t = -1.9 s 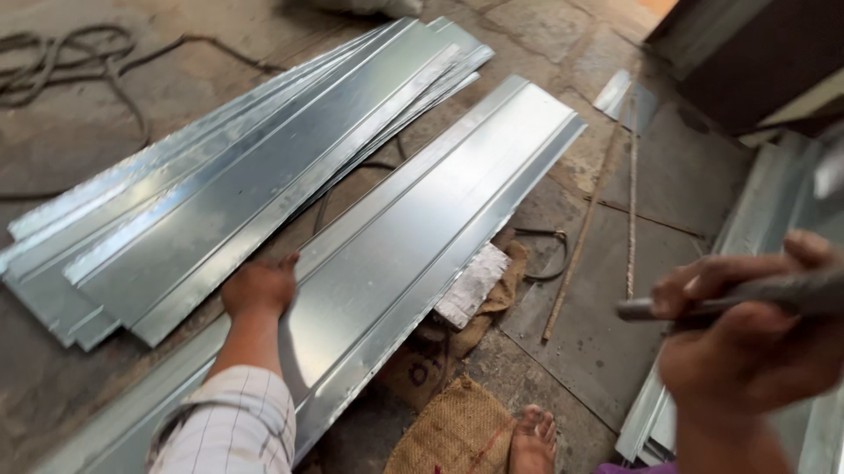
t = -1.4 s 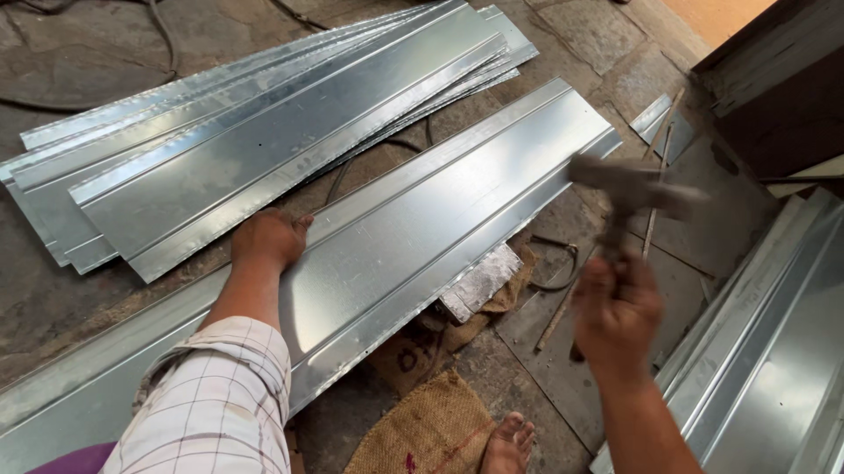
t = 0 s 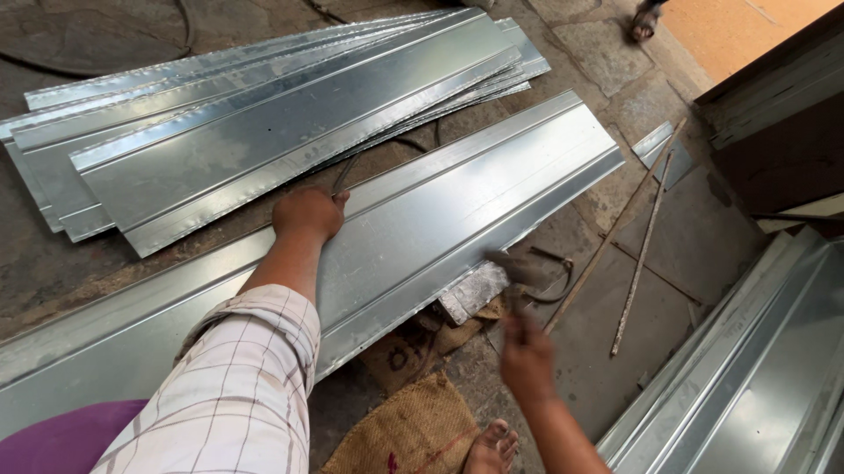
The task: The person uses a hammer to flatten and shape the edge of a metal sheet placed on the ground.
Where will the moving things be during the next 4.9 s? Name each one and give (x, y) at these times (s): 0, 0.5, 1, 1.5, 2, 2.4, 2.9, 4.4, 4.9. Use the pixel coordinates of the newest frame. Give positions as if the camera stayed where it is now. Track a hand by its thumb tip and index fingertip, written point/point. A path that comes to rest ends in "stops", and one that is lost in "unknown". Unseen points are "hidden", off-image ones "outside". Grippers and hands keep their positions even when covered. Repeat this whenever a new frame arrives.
ball-peen hammer: (514, 290) (581, 290) (621, 272) (675, 252) (691, 244) (549, 246) (537, 255) (525, 276) (570, 276)
long ribbed galvanized metal sheet: (373, 257) (367, 257) (361, 259) (364, 258) (362, 260) (356, 258) (357, 256) (348, 260) (351, 265)
left hand: (345, 193)/(322, 201) (337, 195)/(316, 204) (333, 197)/(323, 196) (334, 194)/(320, 201) (331, 197)/(319, 202) (331, 197)/(313, 205) (328, 197)/(307, 204) (320, 205)/(303, 213) (318, 204)/(298, 212)
right hand: (503, 316)/(511, 306) (554, 319)/(548, 298) (565, 306)/(563, 293) (623, 307)/(604, 284) (626, 292)/(631, 274) (543, 293)/(555, 274) (541, 292)/(545, 278) (523, 305)/(521, 301) (540, 303)/(540, 296)

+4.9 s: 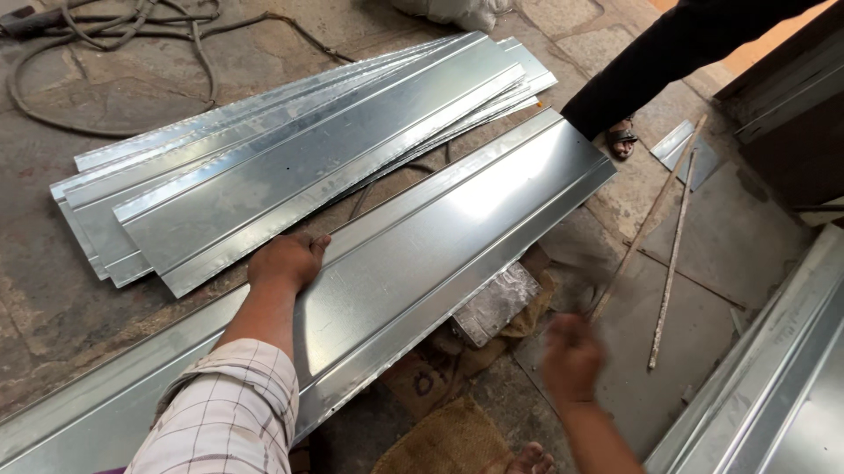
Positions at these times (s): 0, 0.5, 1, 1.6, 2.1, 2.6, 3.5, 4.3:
ball-peen hammer: (578, 283) (615, 284) (640, 271) (577, 274) (632, 270) (670, 269) (623, 207) (556, 272)
left hand: (326, 235)/(310, 243) (319, 236)/(302, 249) (316, 241)/(298, 250) (314, 241)/(299, 250) (308, 240)/(294, 252) (301, 244)/(287, 259) (297, 252)/(274, 263) (292, 255)/(270, 261)
right hand: (549, 312)/(550, 305) (576, 308)/(566, 306) (594, 301)/(586, 291) (575, 305)/(568, 300) (590, 293)/(591, 280) (611, 298)/(601, 285) (615, 277)/(602, 267) (558, 298)/(558, 300)

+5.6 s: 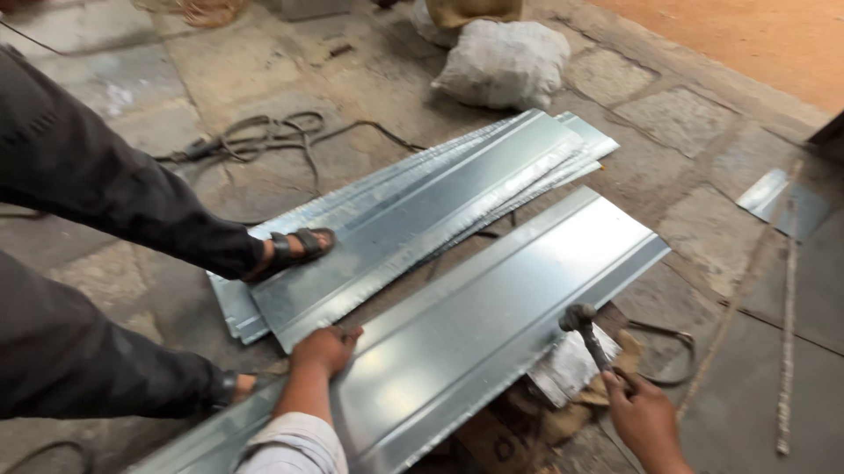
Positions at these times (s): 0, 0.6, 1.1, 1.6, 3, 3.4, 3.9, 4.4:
ball-peen hammer: (589, 338) (586, 350) (583, 360) (616, 361) outside (831, 283) (745, 281) (691, 271)
long ribbed galvanized metal sheet: (442, 345) (418, 375) (427, 374) (456, 342) (446, 346) (445, 356) (433, 358) (434, 363)
left hand: (360, 332)/(346, 338) (362, 333)/(340, 347) (362, 346)/(340, 356) (381, 338)/(355, 342) (409, 299)/(383, 320) (404, 304)/(377, 327) (390, 314)/(364, 339) (384, 322)/(358, 344)

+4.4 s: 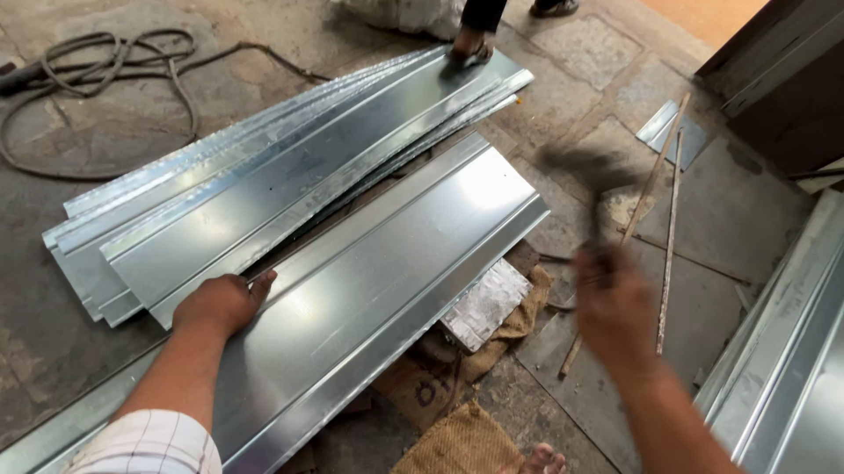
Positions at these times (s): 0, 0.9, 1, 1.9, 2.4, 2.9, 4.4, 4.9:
ball-peen hammer: (593, 200) (535, 280) (521, 279) (764, 323) (785, 262) (585, 146) (543, 266) (538, 278)
long ribbed galvanized metal sheet: (336, 309) (319, 312) (314, 317) (316, 318) (307, 328) (237, 391) (305, 337) (308, 333)
left hand: (272, 271)/(244, 297) (248, 282)/(217, 305) (244, 282)/(213, 304) (229, 300)/(197, 324) (220, 308)/(186, 336) (206, 341)/(169, 368) (182, 345)/(146, 369) (173, 349)/(147, 368)
right hand: (581, 257)/(583, 261) (546, 305)/(544, 300) (529, 308)/(531, 309) (612, 285)/(608, 277) (630, 289)/(618, 287) (583, 270)/(579, 256) (557, 297)/(552, 318) (545, 296)/(546, 305)

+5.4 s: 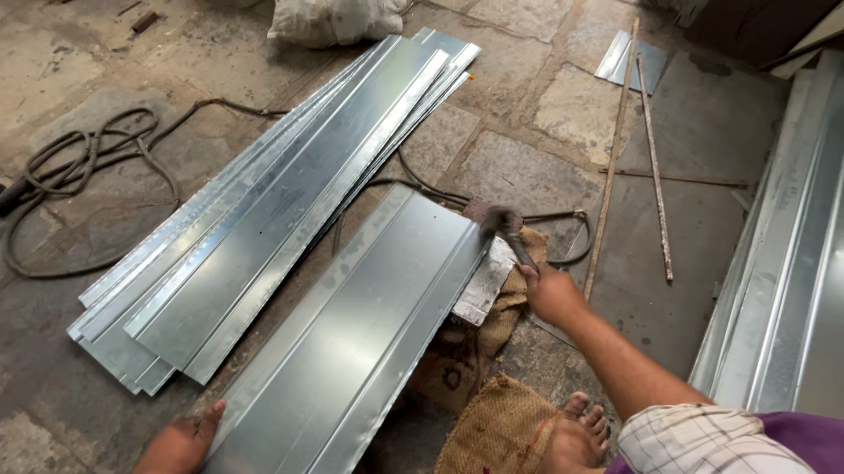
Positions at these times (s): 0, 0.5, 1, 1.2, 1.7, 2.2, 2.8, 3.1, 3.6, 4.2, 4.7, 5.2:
ball-peen hammer: (514, 241) (654, 134) (596, 269) (520, 287) (478, 284) (473, 293) (476, 291) (486, 266) (520, 259) (465, 282) (466, 283) (478, 269)
long ribbed galvanized metal sheet: (346, 349) (365, 319) (376, 304) (382, 299) (393, 279) (394, 292) (407, 277) (386, 290) (366, 294) (361, 289) (354, 300) (346, 313)
left hand: (224, 401)/(205, 435) (274, 333)/(251, 353) (326, 266)/(303, 288) (328, 269)/(301, 294) (347, 280)/(325, 263) (351, 319)/(332, 303) (331, 280)/(308, 276) (321, 284)/(296, 305) (304, 271)/(282, 301) (300, 276)/(272, 299) (298, 283)/(277, 311) (295, 287)/(270, 311)
right hand: (528, 256)/(533, 271) (613, 184)/(604, 215) (585, 298)/(585, 317) (525, 308)/(532, 319) (481, 300)/(495, 299) (480, 312)/(493, 305) (480, 307)/(494, 307) (487, 285)/(501, 300) (502, 274)/(504, 275) (474, 292)/(483, 307) (480, 287)/(484, 296) (497, 279)/(490, 285)

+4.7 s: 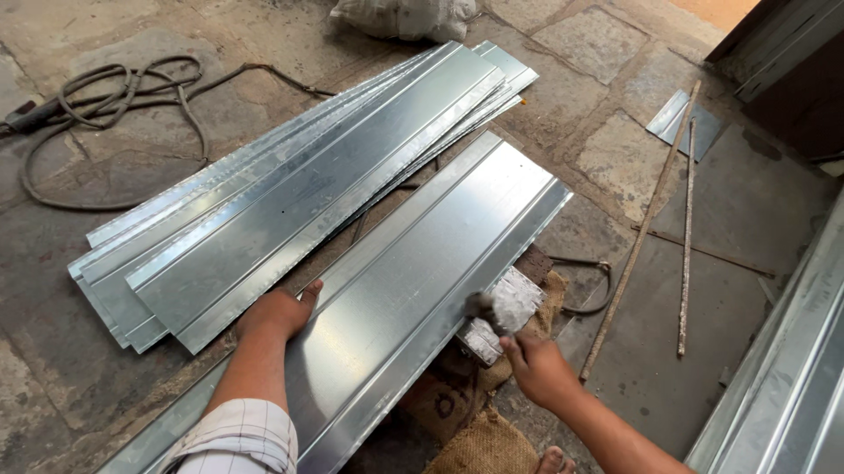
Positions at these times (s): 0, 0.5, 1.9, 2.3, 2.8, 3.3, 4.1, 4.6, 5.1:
ball-peen hammer: (496, 323) (514, 313) (691, 301) (576, 255) (579, 255) (570, 256) (588, 306) (654, 311) (682, 285)
long ribbed galvanized metal sheet: (369, 309) (359, 322) (334, 336) (329, 335) (331, 338) (324, 340) (331, 335) stops
left hand: (318, 281)/(288, 303) (314, 285)/(281, 302) (297, 292)/(265, 318) (293, 295)/(258, 315) (292, 300)/(259, 313) (289, 303)/(256, 322) (284, 308)/(254, 331) (279, 311)/(247, 335) (271, 320)/(239, 344)
right hand: (512, 332)/(511, 341) (535, 330)/(522, 332) (637, 336)/(597, 316) (586, 295)/(564, 316) (588, 284)/(569, 305) (584, 286)/(567, 306) (575, 322)/(555, 318) (595, 320)/(565, 307) (636, 311)/(598, 301)

